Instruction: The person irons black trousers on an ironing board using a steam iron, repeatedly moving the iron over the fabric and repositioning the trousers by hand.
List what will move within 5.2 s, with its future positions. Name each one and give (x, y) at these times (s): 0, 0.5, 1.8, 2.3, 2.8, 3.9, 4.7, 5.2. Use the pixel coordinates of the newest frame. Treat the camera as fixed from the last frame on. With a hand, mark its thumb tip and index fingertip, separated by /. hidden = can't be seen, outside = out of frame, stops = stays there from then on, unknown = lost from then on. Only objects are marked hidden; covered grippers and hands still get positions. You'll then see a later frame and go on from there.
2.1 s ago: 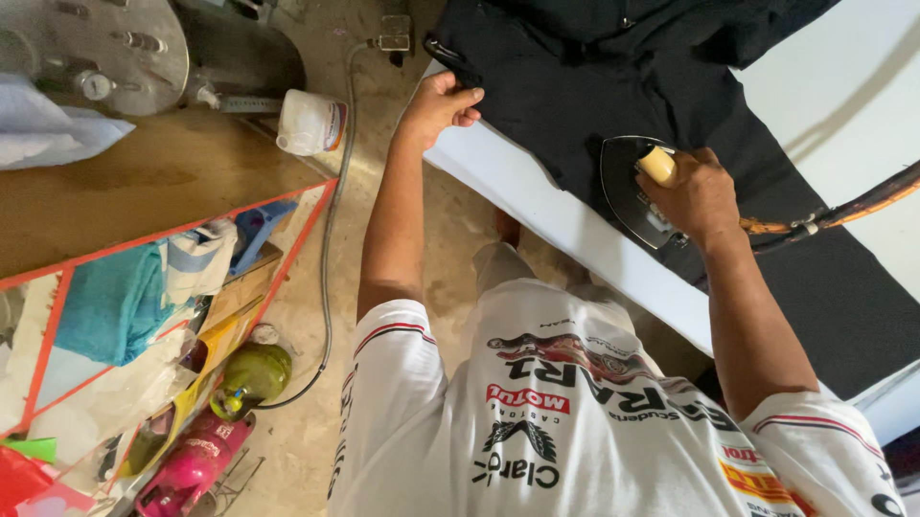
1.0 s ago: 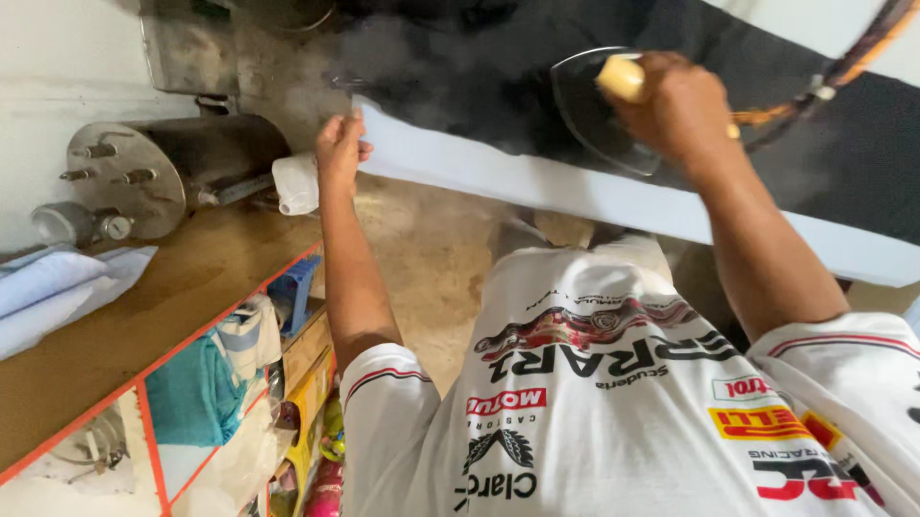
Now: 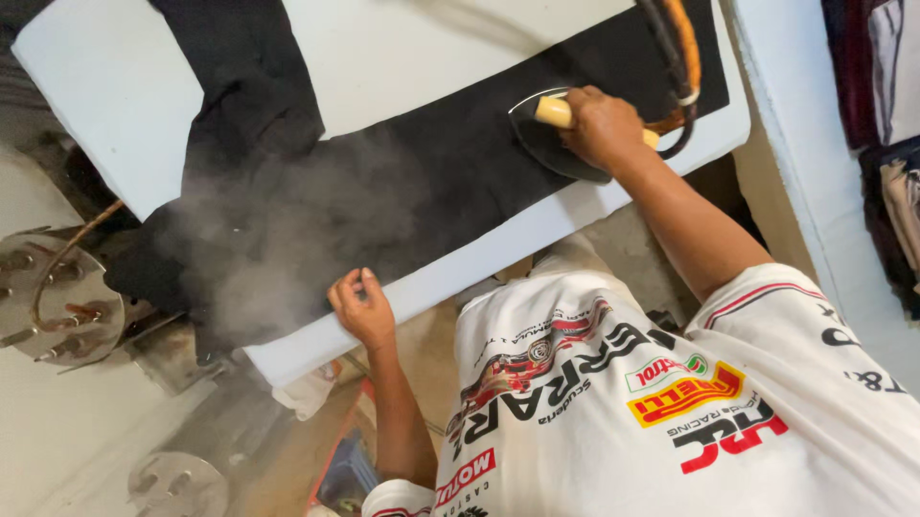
steam iron with yellow handle: (578, 132) (639, 82) (644, 2) hidden hidden hidden hidden hidden
black trousers: (359, 201) (359, 201) (359, 201) (359, 201) (285, 221) (359, 202) (380, 191) (387, 196)
left hand: (365, 270)/(355, 270) (394, 265)/(384, 267) (409, 273)/(400, 270) (283, 200)/(269, 198) (122, 86)/(133, 84) (295, 232)/(263, 211) (267, 247)/(263, 241) (325, 266)/(312, 262)
right hand: (564, 124)/(570, 105) (629, 68)/(656, 55) outside unknown

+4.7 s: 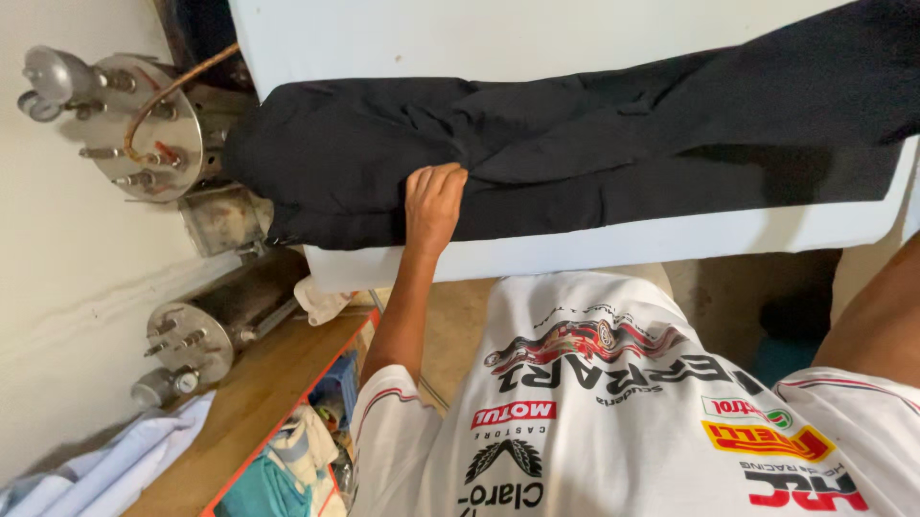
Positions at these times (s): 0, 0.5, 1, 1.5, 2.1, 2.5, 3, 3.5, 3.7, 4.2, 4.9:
black trousers: (553, 155) (569, 163) (599, 160) (595, 151) (621, 158) (591, 169) (583, 174) (590, 164) (594, 150) (599, 131) (592, 150)
left hand: (463, 183)/(464, 176) (495, 216)/(484, 208) (527, 135)/(525, 138) (547, 186)/(536, 160) (561, 232)/(561, 225) (549, 235)/(548, 230) (504, 180)/(502, 177) (352, 137)/(340, 135) (323, 140)/(316, 143) (445, 88)/(442, 61) (416, 88)/(402, 80)
right hand: (853, 187)/(873, 178) (833, 178)/(859, 163) (858, 195)/(871, 196) (882, 149)/(894, 143) outside (829, 122)/(855, 115) (889, 147)/outside (879, 132)/(912, 120) (876, 125)/(906, 113) (870, 137)/(898, 126) (873, 149)/(896, 138)

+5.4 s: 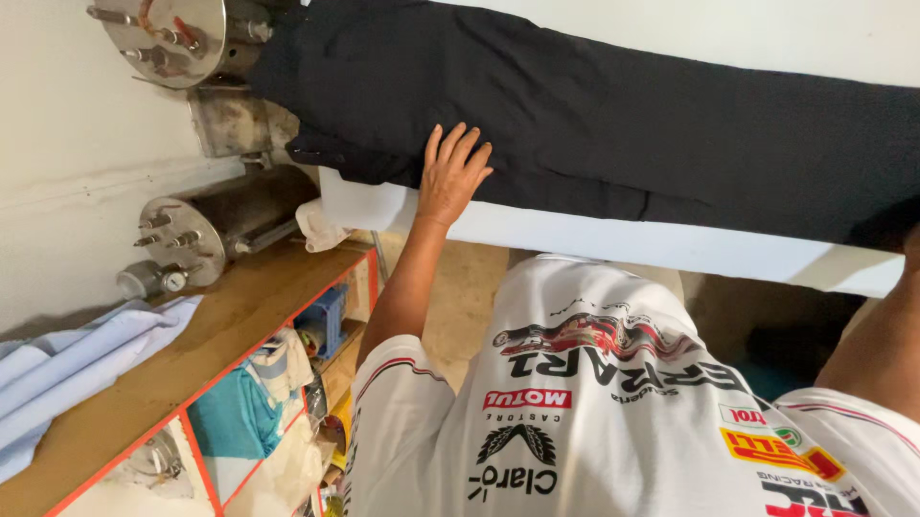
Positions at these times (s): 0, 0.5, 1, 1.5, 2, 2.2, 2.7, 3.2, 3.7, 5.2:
black trousers: (604, 129) (567, 144) (557, 137) (582, 117) (571, 121) (562, 117) (556, 113) (542, 103) (566, 90) (518, 118)
left hand: (489, 171)/(484, 146) (438, 133)/(433, 131) (432, 158)/(423, 136) (484, 73)/(477, 63) (411, 118)/(385, 88) (392, 123)/(345, 100) (359, 91)/(347, 83) outside (256, 32)/(238, 27) (320, 131)/(305, 121)

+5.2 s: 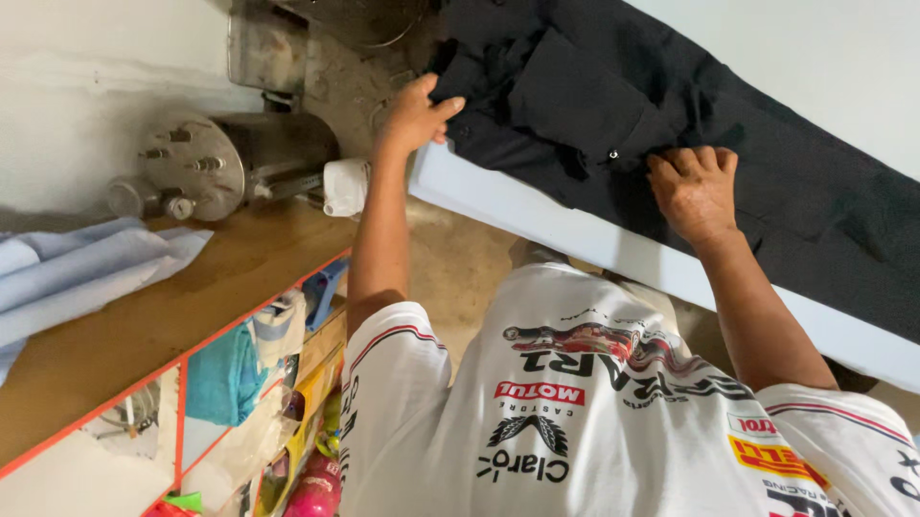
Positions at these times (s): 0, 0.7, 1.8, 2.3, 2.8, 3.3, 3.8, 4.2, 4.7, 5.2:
black trousers: (676, 144) (695, 167) (706, 187) (733, 186) (728, 184) (713, 184) (698, 186) (701, 192) (703, 192) (672, 220)
left hand: (456, 106)/(437, 93) (426, 137)/(403, 125) (519, 71)/(517, 56) (589, 129)/(586, 120) (578, 188)/(580, 186) (597, 179)/(597, 166) (576, 78)/(575, 67) (455, 64)/(410, 26) (416, 128)/(395, 100) (535, 170)/(532, 148)
right hand: (652, 174)/(655, 162) (637, 183)/(646, 167) (699, 129)/(714, 120) (744, 173)/(761, 170) (751, 202)/(760, 197) (726, 201)/(742, 180) (759, 160)/(767, 156) (778, 153)/(783, 159) (754, 233)/(791, 215) (883, 320)/(915, 320)

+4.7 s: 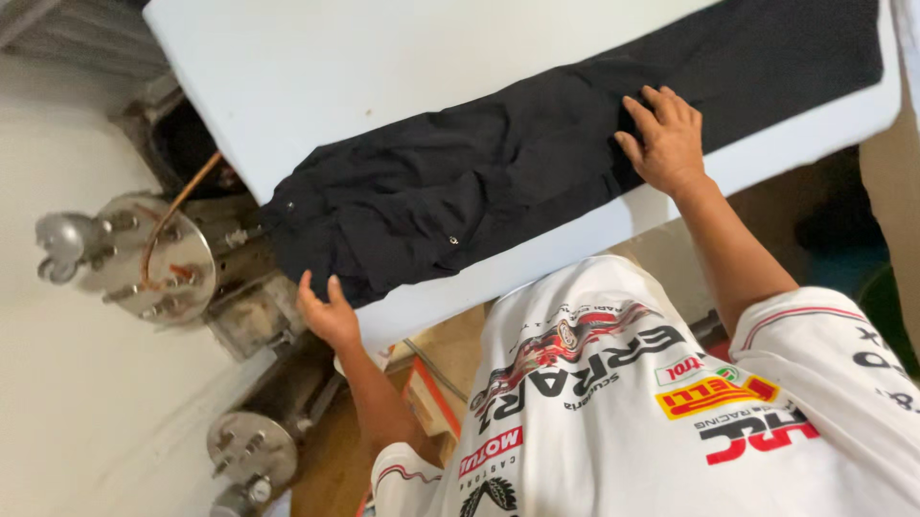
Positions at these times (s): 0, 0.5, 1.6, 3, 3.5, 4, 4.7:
black trousers: (553, 144) (573, 165) (612, 160) (639, 132) (607, 134) (608, 129) (616, 118)
left hand: (334, 276)/(305, 273) (420, 241)/(400, 233) (589, 218)/(586, 209) (621, 151)/(611, 140) (591, 102)/(578, 103) (582, 78)/(569, 80) (695, 129)/(691, 128)
right hand: (624, 133)/(634, 98) (821, 87)/(848, 63) (882, 46)/(900, 29) (908, 37)/outside (866, 7)/outside outside (884, 37)/(895, 34)

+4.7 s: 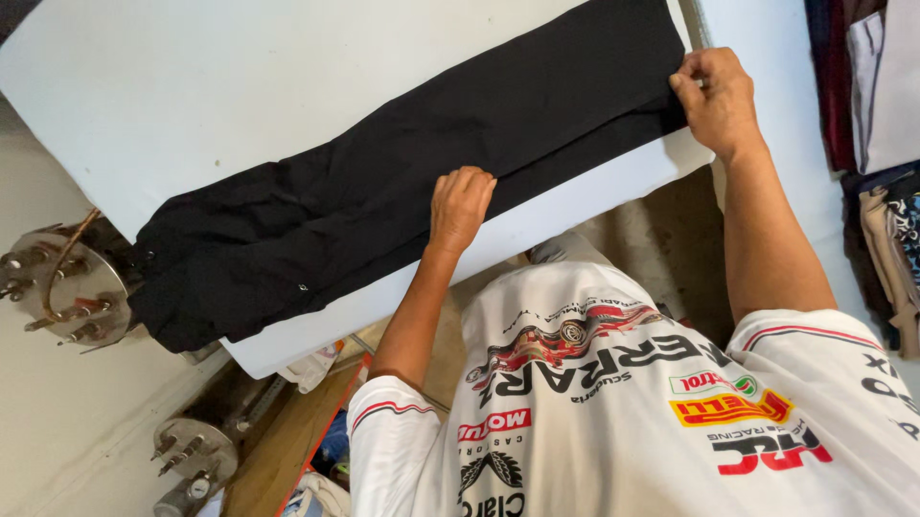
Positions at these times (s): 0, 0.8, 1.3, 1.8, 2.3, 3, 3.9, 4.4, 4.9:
black trousers: (417, 172) (426, 175) (419, 170) (436, 183) (437, 153) (399, 178) (352, 194) (373, 175) (381, 177)
left hand: (494, 183)/(488, 183) (505, 207)/(509, 196) (446, 225)/(444, 216) (358, 271)/(353, 276) (359, 256)/(365, 256) (276, 292)/(278, 270) (270, 229)/(273, 213) (255, 273)/(267, 244) (234, 278)/(226, 288)
right hand: (677, 81)/(688, 78) (703, 99)/(724, 58) (566, 121)/(560, 99) (387, 155)/(376, 143) (373, 88)/(380, 73) (324, 134)/(326, 109) (201, 203)/(176, 187) (265, 294)/(209, 267) (271, 138)/(276, 123)

